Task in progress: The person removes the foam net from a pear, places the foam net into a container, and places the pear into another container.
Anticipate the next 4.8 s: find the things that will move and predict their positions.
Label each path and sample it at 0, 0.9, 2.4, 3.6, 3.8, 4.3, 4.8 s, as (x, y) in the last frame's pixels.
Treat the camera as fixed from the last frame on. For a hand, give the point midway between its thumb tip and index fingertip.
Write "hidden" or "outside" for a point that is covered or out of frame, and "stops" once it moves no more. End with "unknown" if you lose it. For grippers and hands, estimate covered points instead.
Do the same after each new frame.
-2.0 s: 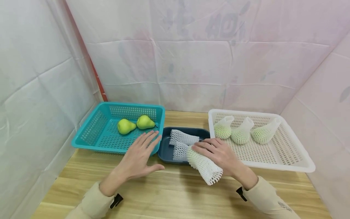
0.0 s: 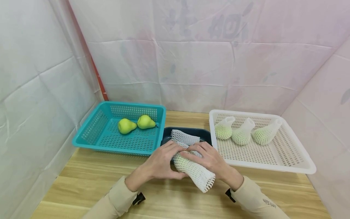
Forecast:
green pear: (185, 164) (178, 156) (186, 158) (192, 163) (193, 164) (191, 165) (188, 166)
white foam net: (194, 170) (187, 161) (190, 162) (196, 165) (198, 166) (197, 167) (193, 168)
left hand: (193, 166) (183, 158) (189, 161) (184, 164) (184, 165) (186, 165) (188, 168)
right hand: (189, 164) (203, 170) (191, 159) (197, 163) (198, 164) (196, 165) (192, 166)

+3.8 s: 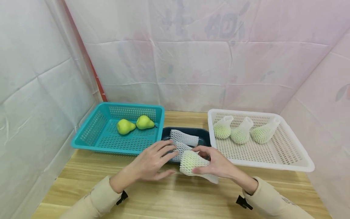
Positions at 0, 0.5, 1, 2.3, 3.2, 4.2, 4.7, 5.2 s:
green pear: (191, 164) (190, 165) (187, 166) (180, 164) (159, 159) (155, 158) (154, 158) (150, 154)
white foam net: (196, 166) (195, 167) (192, 168) (188, 166) (191, 152) (187, 139) (189, 138) (191, 136)
left hand: (182, 164) (185, 165) (187, 168) (180, 166) (160, 163) (155, 162) (153, 161) (150, 157)
right hand: (196, 164) (195, 164) (191, 166) (197, 170) (201, 156) (195, 140) (199, 138) (203, 137)

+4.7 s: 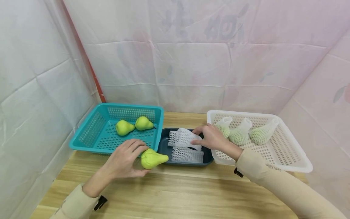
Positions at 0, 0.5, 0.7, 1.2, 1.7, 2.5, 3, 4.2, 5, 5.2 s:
green pear: (153, 159) (149, 155) (146, 152) (141, 143) (136, 136) (138, 133) (140, 135) stops
left hand: (152, 162) (149, 158) (146, 155) (140, 146) (136, 138) (140, 133) (142, 134) (141, 133) (149, 136) (149, 138)
right hand: (198, 139) (202, 138) (205, 138) (211, 146) (218, 152) (221, 157) (221, 158) (224, 157) (233, 155) (237, 153)

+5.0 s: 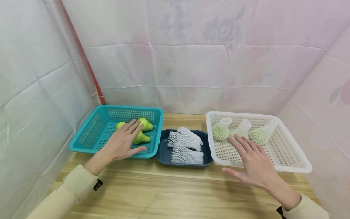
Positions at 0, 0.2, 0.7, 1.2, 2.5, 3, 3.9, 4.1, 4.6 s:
white foam net: (241, 130) (241, 130) (241, 130) (241, 130) (241, 130) (241, 130) (238, 133) stops
left hand: (148, 137) (149, 139) (148, 148) (151, 153) stops
right hand: (233, 156) (236, 154) (247, 147) (254, 139) (256, 135) (254, 135) (248, 138) (246, 137) (245, 138)

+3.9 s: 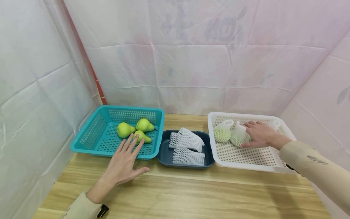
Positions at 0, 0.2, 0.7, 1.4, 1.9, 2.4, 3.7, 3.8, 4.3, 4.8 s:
green pear: (240, 137) (239, 137) (239, 138) (243, 139) (245, 135) (246, 134) (227, 135) (226, 135) (214, 142) (205, 150)
white foam net: (240, 134) (238, 135) (238, 136) (241, 137) (244, 132) (245, 131) (230, 133) (228, 134) (219, 142) (211, 150)
left hand: (151, 156) (151, 156) (151, 155) (151, 155) (150, 155) (151, 155) (153, 152) (153, 152) (155, 152) (164, 153)
right hand: (250, 139) (248, 138) (247, 139) (250, 140) (253, 135) (255, 135) (240, 140) (238, 141) (226, 145) (215, 153)

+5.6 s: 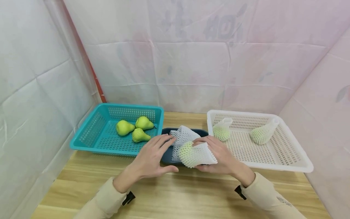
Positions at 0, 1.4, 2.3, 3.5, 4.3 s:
green pear: (190, 155) (183, 159) stops
white foam net: (197, 155) (191, 160) (188, 159) stops
left hand: (182, 155) (191, 163) (187, 159) stops
right hand: (200, 159) (193, 162) (200, 164) (196, 154) (188, 158)

